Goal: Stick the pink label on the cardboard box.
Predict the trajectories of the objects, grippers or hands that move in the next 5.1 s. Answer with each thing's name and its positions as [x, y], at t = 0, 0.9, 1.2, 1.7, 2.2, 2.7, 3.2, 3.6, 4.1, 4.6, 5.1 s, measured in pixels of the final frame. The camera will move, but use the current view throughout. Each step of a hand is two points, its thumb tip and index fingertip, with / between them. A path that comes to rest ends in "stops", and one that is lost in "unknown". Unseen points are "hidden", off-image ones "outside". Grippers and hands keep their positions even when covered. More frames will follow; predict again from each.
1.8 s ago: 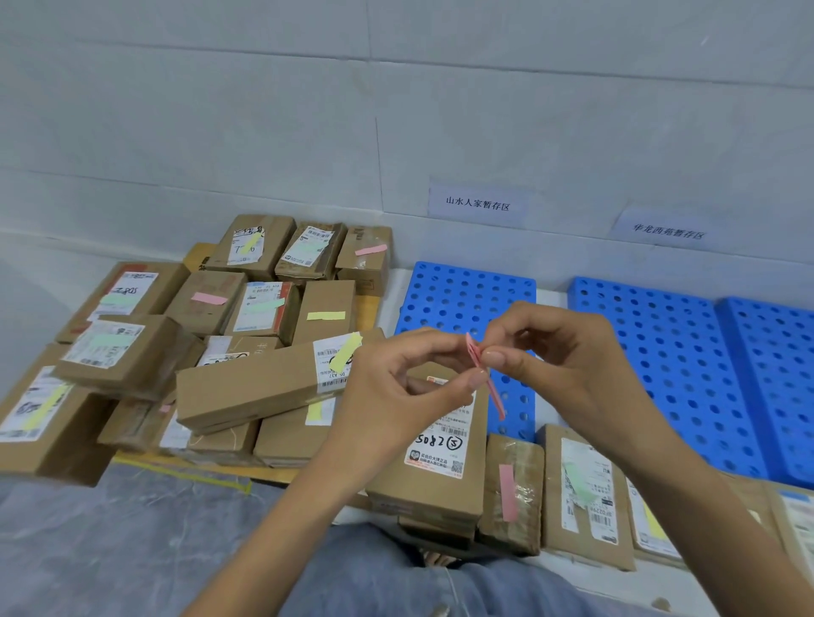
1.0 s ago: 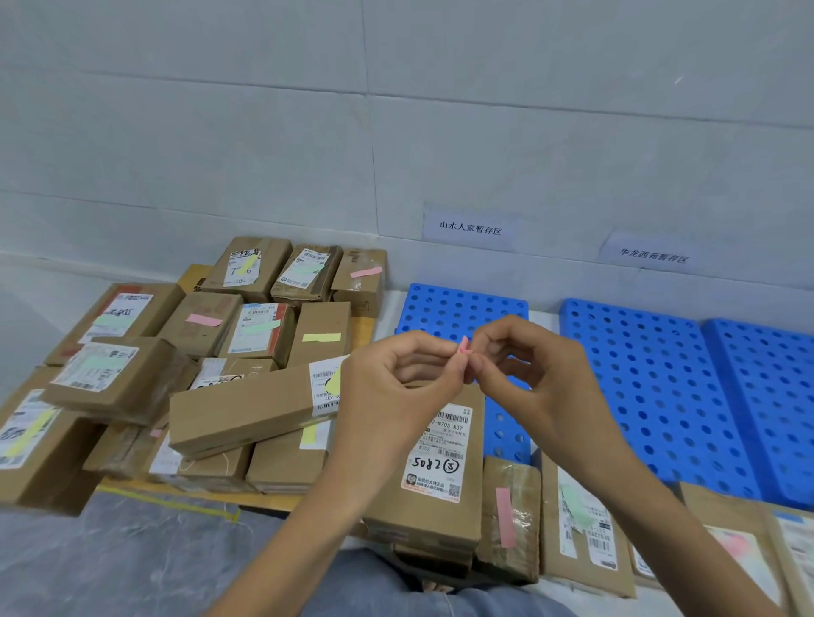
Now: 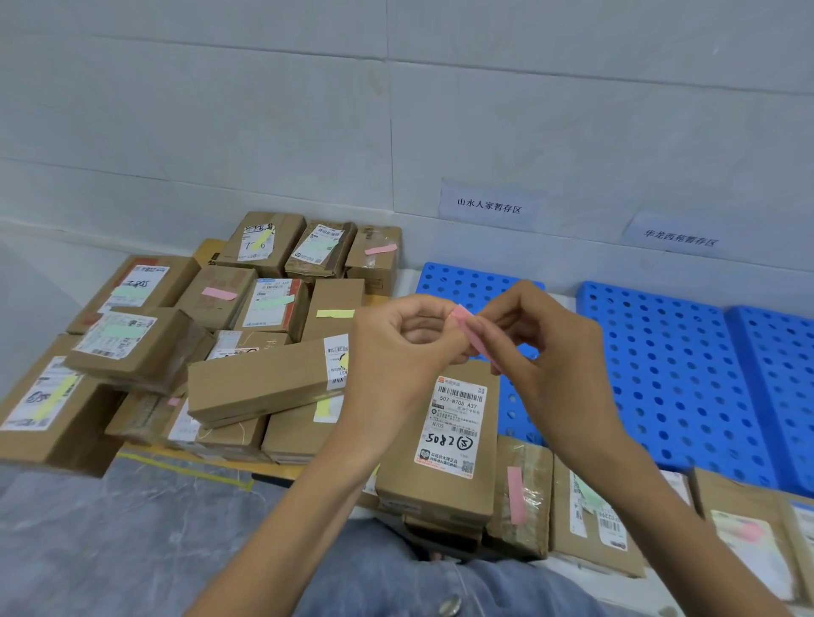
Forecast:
pink sticky label: [471, 329] [480, 331] [496, 332] [463, 318] [492, 327] [462, 326] [497, 336] [491, 338] [497, 336] [500, 298] [576, 324]
pink sticky note pad: [471, 331] [482, 331] [498, 333] [464, 318] [494, 329] [464, 327] [500, 338] [495, 337] [500, 337] [456, 311] [471, 337]
left hand: [464, 323]/[467, 323] [458, 327]/[470, 322] [453, 327]/[470, 319] [461, 331]/[474, 315] [457, 316]/[467, 316] [450, 326]/[471, 327] [453, 332]/[469, 318] [453, 335]/[465, 321] [465, 331]/[471, 323] [430, 310]/[439, 312] [453, 328]/[454, 331]
right hand: [463, 319]/[473, 332] [477, 318]/[489, 328] [475, 310]/[487, 306] [468, 327]/[467, 327] [466, 312]/[487, 303] [457, 323]/[475, 340] [466, 327]/[466, 318] [463, 329]/[465, 326] [471, 326]/[475, 327] [520, 303]/[510, 307] [584, 323]/[578, 325]

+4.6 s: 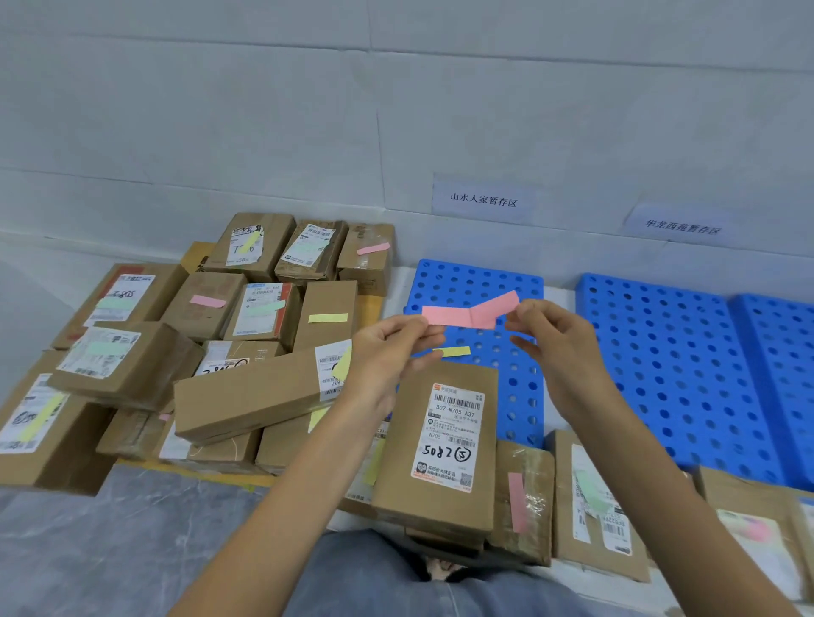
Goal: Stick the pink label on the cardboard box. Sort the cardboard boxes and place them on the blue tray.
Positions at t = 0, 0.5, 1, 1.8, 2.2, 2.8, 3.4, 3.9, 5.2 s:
pink sticky label: [496, 307] [575, 328] [564, 340] [446, 433] [456, 434] [309, 162] [159, 193] [190, 231] [190, 229]
pink sticky note pad: [452, 317] [469, 337] [455, 349] [436, 348] [436, 348] [436, 348] hidden hidden [445, 349]
green sticky note pad: hidden hidden hidden hidden hidden [396, 328] hidden hidden [465, 386]
cardboard box marked 5082: [439, 445] [439, 445] [439, 445] [439, 445] [446, 445] [296, 167] [156, 203] [184, 236] [190, 231]
left hand: [422, 321]/[432, 323] [449, 331]/[451, 334] [452, 329]/[462, 332] [441, 435]/[441, 431] [438, 430]/[414, 400] [269, 154]/[230, 132] [136, 185]/[133, 179] [163, 230]/[163, 223] [424, 354]/[436, 337]
right hand: [517, 311]/[507, 316] [585, 325]/[578, 328] [573, 329]/[574, 340] [452, 431]/[454, 428] [472, 415]/[498, 389] [316, 152]/[333, 98] [167, 194]/[191, 172] [197, 231]/[201, 218] [476, 380]/[480, 370]

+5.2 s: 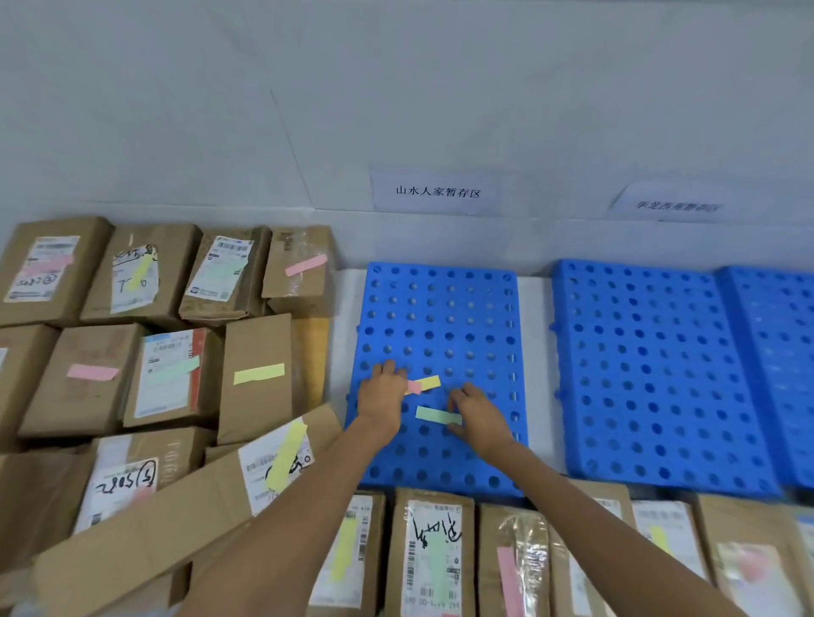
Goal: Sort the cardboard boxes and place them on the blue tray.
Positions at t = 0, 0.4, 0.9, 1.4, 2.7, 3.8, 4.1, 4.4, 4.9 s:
pink sticky note pad: [411, 387] [420, 396] [438, 407] [444, 416] [556, 404] stops
yellow sticky note pad: [427, 383] [428, 386] [441, 403] [447, 413] [548, 405] stops
green sticky note pad: [438, 416] [425, 408] [440, 414] [443, 413] [545, 424] stops
small taped box with pink label: [514, 564] [514, 564] [514, 564] [514, 564] [512, 572] [429, 365] [394, 314] [386, 271] [384, 264]
left hand: [386, 399]/[399, 371] [424, 387]/[418, 385] [420, 402]/[426, 401] [433, 417]/[442, 400] [482, 586]/[483, 565] [433, 381]/[405, 354] [383, 323]/[381, 304] [369, 278]/[366, 262] [300, 300]/[309, 280]
right hand: [450, 421]/[454, 407] [442, 395]/[427, 378] [462, 413]/[465, 404] [458, 419]/[466, 401] [546, 559]/[544, 525] [450, 410]/[455, 359] [409, 343]/[412, 299] [397, 296]/[407, 259] [412, 328]/[412, 308]

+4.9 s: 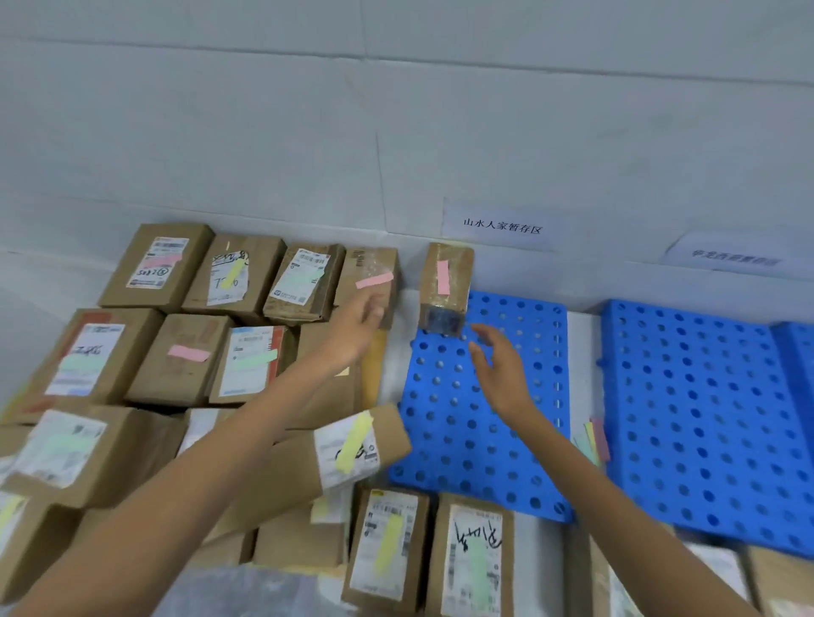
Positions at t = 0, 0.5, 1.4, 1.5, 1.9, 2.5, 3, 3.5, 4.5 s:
long narrow box with yellow label: [305, 468] [287, 478] [386, 422] [455, 420] [689, 422] [670, 368] [663, 367] stops
box with green label and black handwriting: [472, 560] [472, 560] [472, 560] [472, 560] [472, 560] [472, 560] [472, 560] [474, 567] outside
left hand: [378, 308]/[385, 292] [211, 491]/[207, 457] [352, 472]/[339, 464] [426, 467]/[405, 455] [682, 453]/[663, 432] [658, 419]/[661, 392] [483, 474]/[490, 463] [448, 573]/[461, 532] outside
right hand: [472, 344]/[472, 327] [386, 446]/[397, 417] [383, 458]/[432, 408] [456, 455]/[501, 406] [715, 442]/[738, 408] [699, 429]/[702, 386] [626, 488]/[610, 465] [511, 615]/[498, 559] outside

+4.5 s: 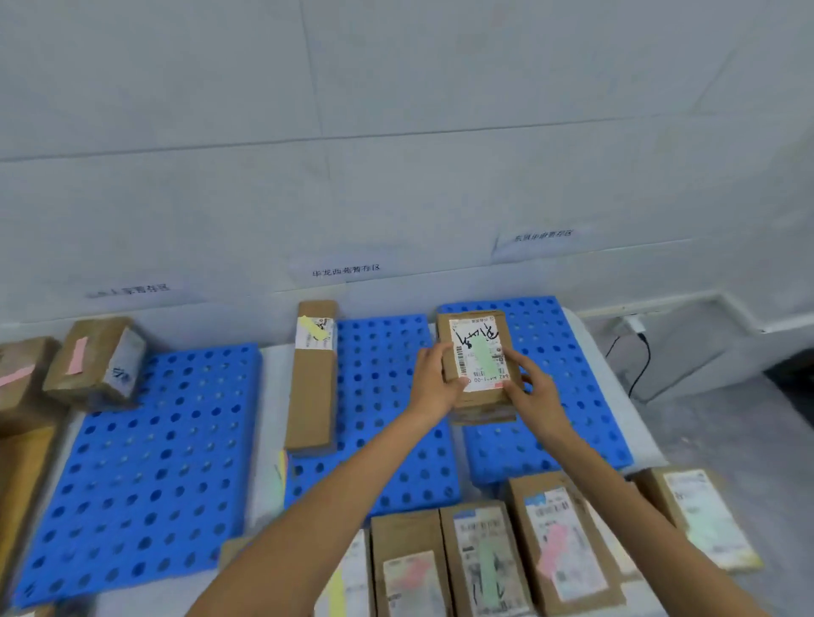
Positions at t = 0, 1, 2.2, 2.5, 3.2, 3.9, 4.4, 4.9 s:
box with green label and black handwriting: [478, 363] [476, 310] stops
small box with yellow label: hidden hidden outside outside [367, 394] [367, 324] stops
left hand: [465, 380]/[453, 347] [424, 323]/[413, 305] outside outside [338, 422]/[342, 386] [337, 401]/[326, 358] [261, 424]/[257, 394] outside
right hand: [508, 381]/[504, 351] [489, 318]/[491, 292] outside outside [395, 419]/[384, 389] [380, 330]/[380, 305] [356, 410]/[348, 406] outside/[284, 586]

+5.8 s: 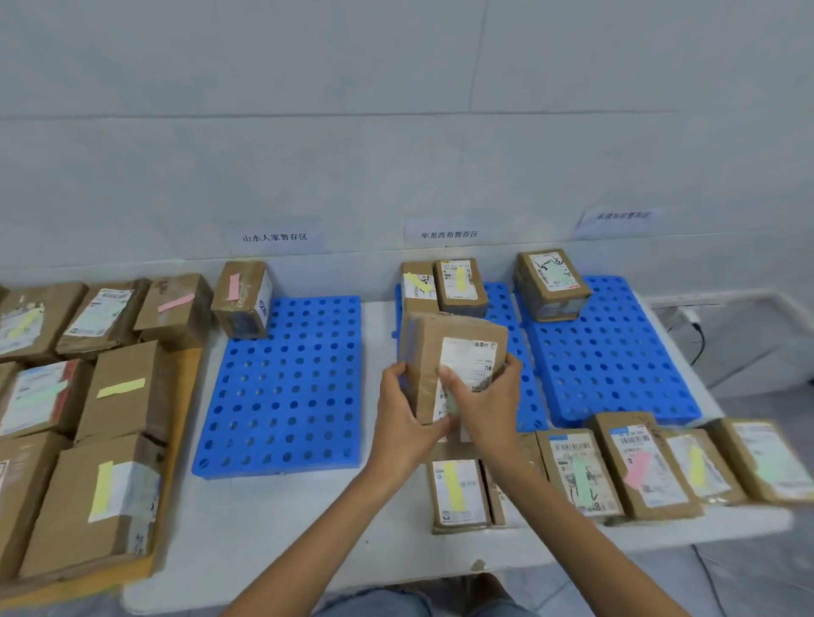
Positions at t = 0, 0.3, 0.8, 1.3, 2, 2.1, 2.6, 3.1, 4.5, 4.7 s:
box with green label and torn shipping label: [454, 379] [540, 351] [596, 337] [583, 334] stops
small white-topped box with yellow label: [458, 494] [458, 494] [458, 494] [458, 494] [462, 482] [459, 480] [452, 458] [492, 356] [473, 332] [473, 332]
left hand: [461, 415]/[412, 367] [551, 385]/[499, 338] [592, 327]/[580, 330] [573, 332]/[559, 330] [440, 494]/[432, 469] [446, 505]/[442, 475] [436, 477]/[428, 444] [479, 368]/[477, 344] [494, 475]/[474, 478] [498, 467]/[480, 480]
right hand: [435, 371]/[489, 351] [540, 326]/[580, 325] [620, 336]/[611, 323] [609, 345]/[607, 320] [494, 483]/[478, 474] [480, 488]/[470, 466] [483, 463]/[471, 443] [513, 373]/[506, 346] [542, 501]/[526, 474] [543, 514]/[521, 477]

